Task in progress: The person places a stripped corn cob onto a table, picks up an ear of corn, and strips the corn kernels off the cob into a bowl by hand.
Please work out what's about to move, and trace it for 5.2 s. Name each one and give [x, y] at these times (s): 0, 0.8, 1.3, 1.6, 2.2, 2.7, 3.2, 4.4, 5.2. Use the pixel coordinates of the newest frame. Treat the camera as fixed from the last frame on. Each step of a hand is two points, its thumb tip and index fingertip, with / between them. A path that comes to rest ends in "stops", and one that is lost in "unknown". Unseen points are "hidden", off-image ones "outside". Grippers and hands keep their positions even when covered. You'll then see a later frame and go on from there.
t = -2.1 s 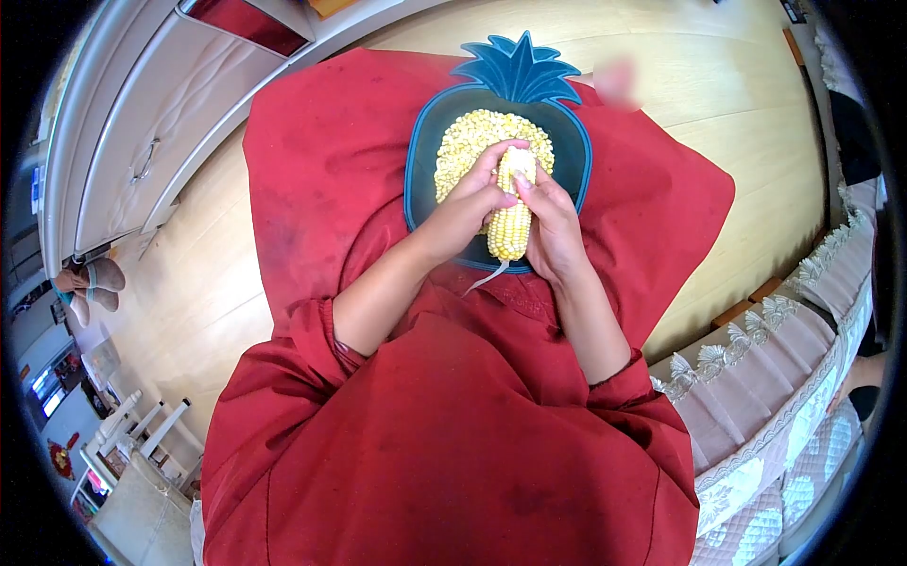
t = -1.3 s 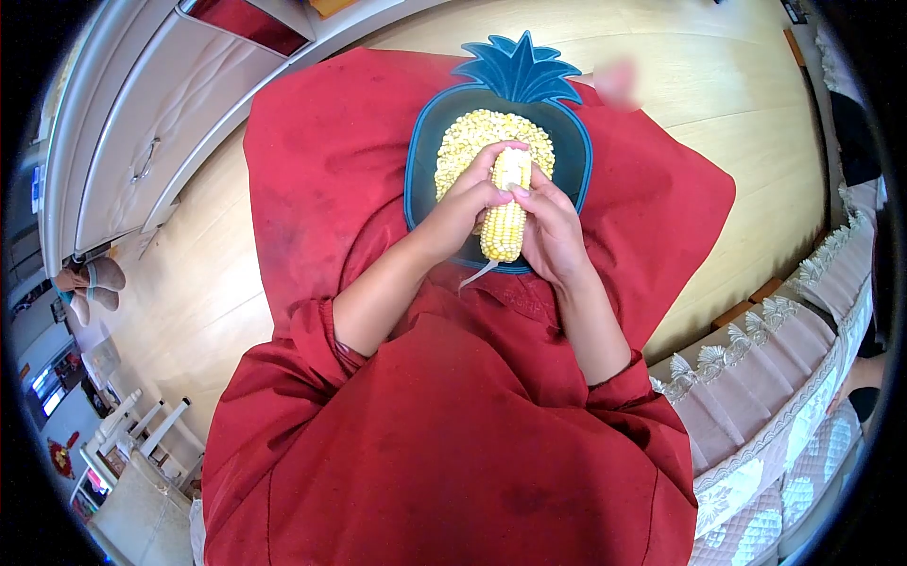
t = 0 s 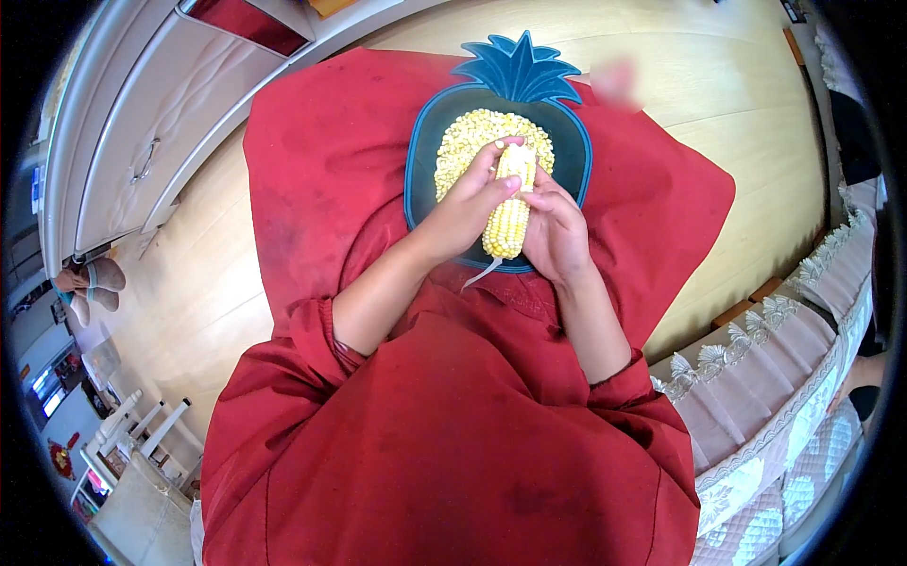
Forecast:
left hand: [512, 179]/[526, 144] [513, 197]/[526, 144] [505, 184]/[524, 145] [511, 214]/[522, 145] [514, 181]/[524, 142] [515, 196]/[524, 147] [513, 187]/[524, 143] [468, 157]/[477, 143] [487, 180]/[508, 169]

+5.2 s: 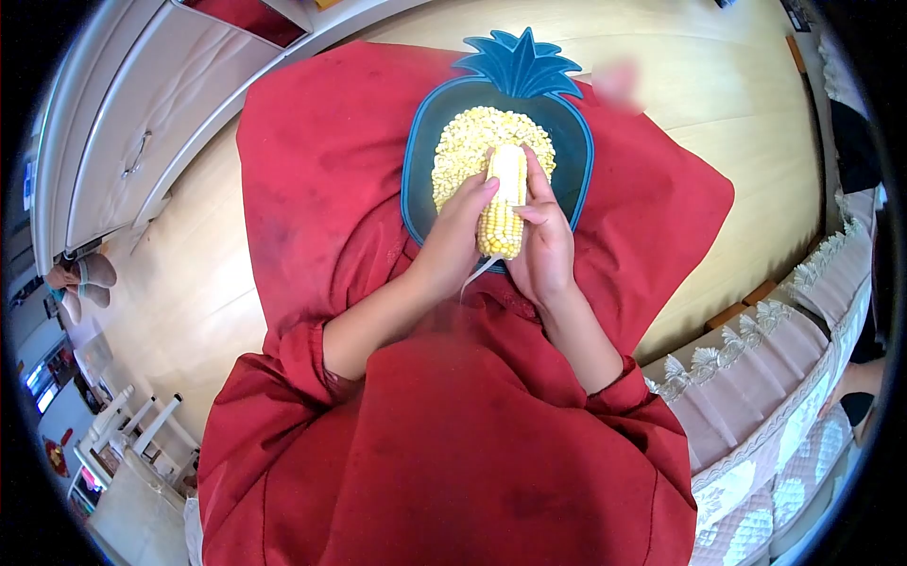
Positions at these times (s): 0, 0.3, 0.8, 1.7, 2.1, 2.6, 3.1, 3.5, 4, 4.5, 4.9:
yellow corn cob: [503, 201] [504, 195] [506, 188] [512, 187] [508, 188] [514, 187] stops
left hand: [488, 180]/[509, 170] [501, 188]/[511, 172] [504, 181]/[509, 173] [502, 191]/[514, 166] [499, 180]/[512, 163] [500, 185]/[515, 163] [503, 178]/[512, 169] [501, 181]/[515, 165] [503, 181]/[515, 164] [501, 188]/[515, 164] [509, 181]/[515, 168]
right hand: [524, 206]/[521, 147] [524, 190]/[515, 141] [525, 180]/[520, 139] [523, 186]/[523, 147] [527, 194]/[522, 143] [530, 190]/[523, 142] [526, 194]/[524, 144] [523, 188]/[525, 143] [529, 186]/[527, 142] [526, 180]/[526, 142] [531, 190]/[525, 141]

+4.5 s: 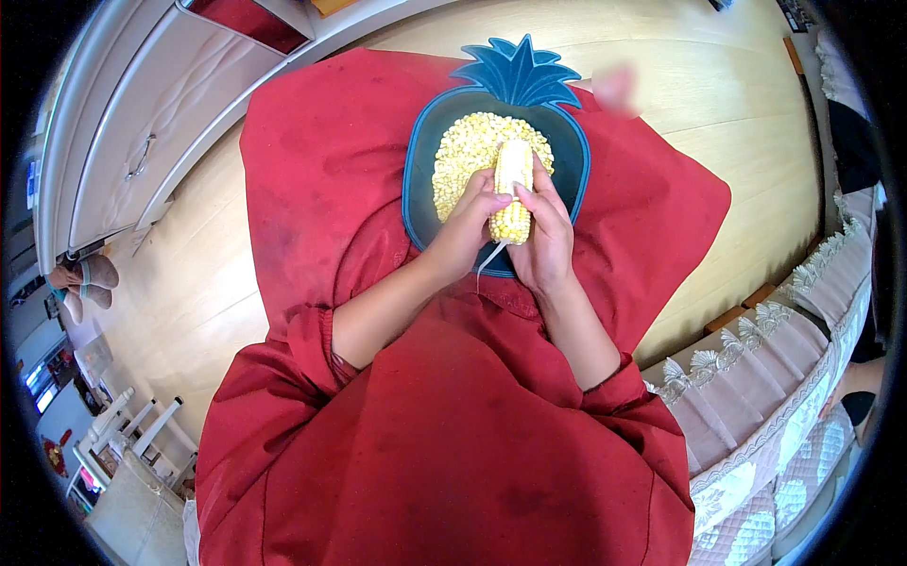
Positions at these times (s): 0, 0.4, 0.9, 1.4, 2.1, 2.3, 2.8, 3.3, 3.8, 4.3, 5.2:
right hand: [523, 185]/[524, 148] [528, 195]/[523, 147] [522, 198]/[524, 147] [525, 195]/[526, 147] [512, 191]/[521, 146] [521, 186]/[520, 146] [516, 192]/[520, 146] [520, 203]/[520, 144] [521, 190]/[521, 145] [512, 203]/[518, 143] [533, 199]/[518, 146]

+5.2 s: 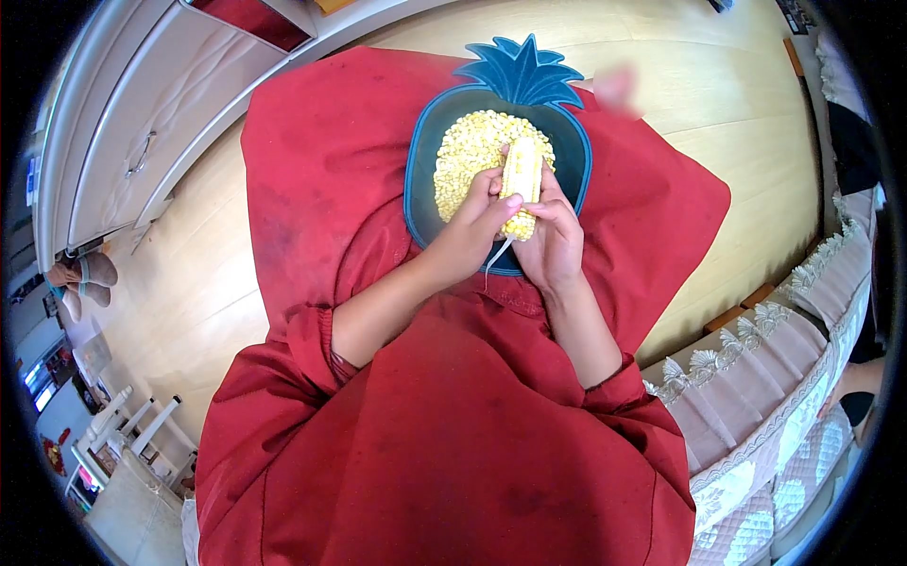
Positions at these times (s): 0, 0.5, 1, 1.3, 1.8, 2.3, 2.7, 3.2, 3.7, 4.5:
left hand: [512, 198]/[516, 173] [497, 182]/[511, 165] [507, 197]/[513, 168] [501, 185]/[512, 166] [504, 201]/[510, 168] [501, 183]/[514, 169] [492, 184]/[511, 162] [506, 209]/[514, 168] [487, 172]/[510, 162] [503, 186]/[511, 163]
right hand: [535, 198]/[520, 145] [515, 202]/[519, 142] [521, 184]/[524, 147] [515, 206]/[523, 143] [511, 191]/[529, 148] [534, 178]/[530, 144] [511, 205]/[525, 142] [522, 185]/[530, 144] [504, 204]/[524, 142] [519, 185]/[525, 143]

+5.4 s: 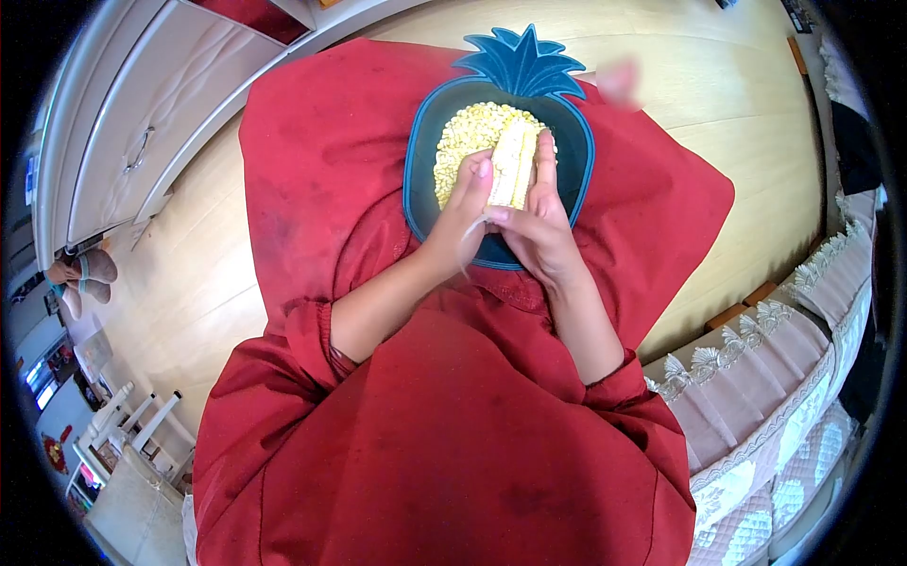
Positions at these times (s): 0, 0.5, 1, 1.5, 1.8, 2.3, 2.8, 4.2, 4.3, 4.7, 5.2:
left hand: [477, 160]/[499, 150] [496, 173]/[502, 147] [506, 177]/[506, 150] [491, 171]/[509, 149] [520, 195]/[507, 149] [500, 175]/[510, 160] [531, 220]/[507, 137] [521, 217]/[504, 141] [521, 217]/[503, 143] [525, 218]/[504, 141] [526, 211]/[502, 138]
right hand: [499, 205]/[539, 134] [515, 182]/[534, 136] [521, 185]/[533, 138] [515, 183]/[528, 137] [541, 166]/[532, 134] [517, 201]/[533, 132] [529, 176]/[533, 135] [517, 183]/[525, 137] [518, 182]/[524, 140] [545, 163]/[523, 146] [525, 183]/[529, 127]

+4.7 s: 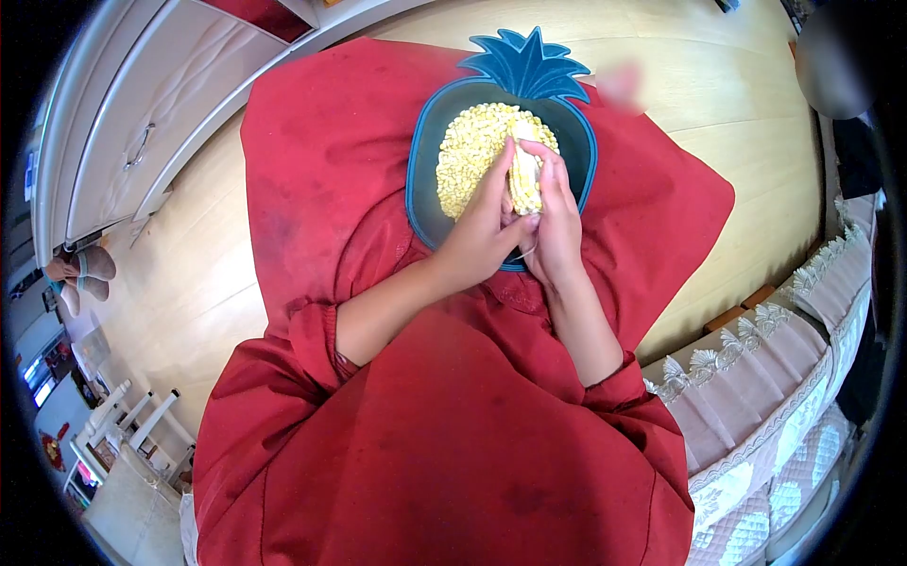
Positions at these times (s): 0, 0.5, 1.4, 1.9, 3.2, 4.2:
yellow corn cob: [524, 168] [523, 164] [520, 160] [518, 160] [514, 163] [504, 167]
left hand: [527, 219]/[507, 142] [529, 212]/[505, 139] [533, 203]/[495, 131] [515, 193]/[504, 136] [503, 199]/[514, 154] [499, 191]/[496, 164]
right hand: [548, 164]/[526, 147] [529, 185]/[533, 129] [551, 188]/[530, 166] [533, 187]/[514, 155] [526, 199]/[512, 163] [518, 188]/[496, 143]

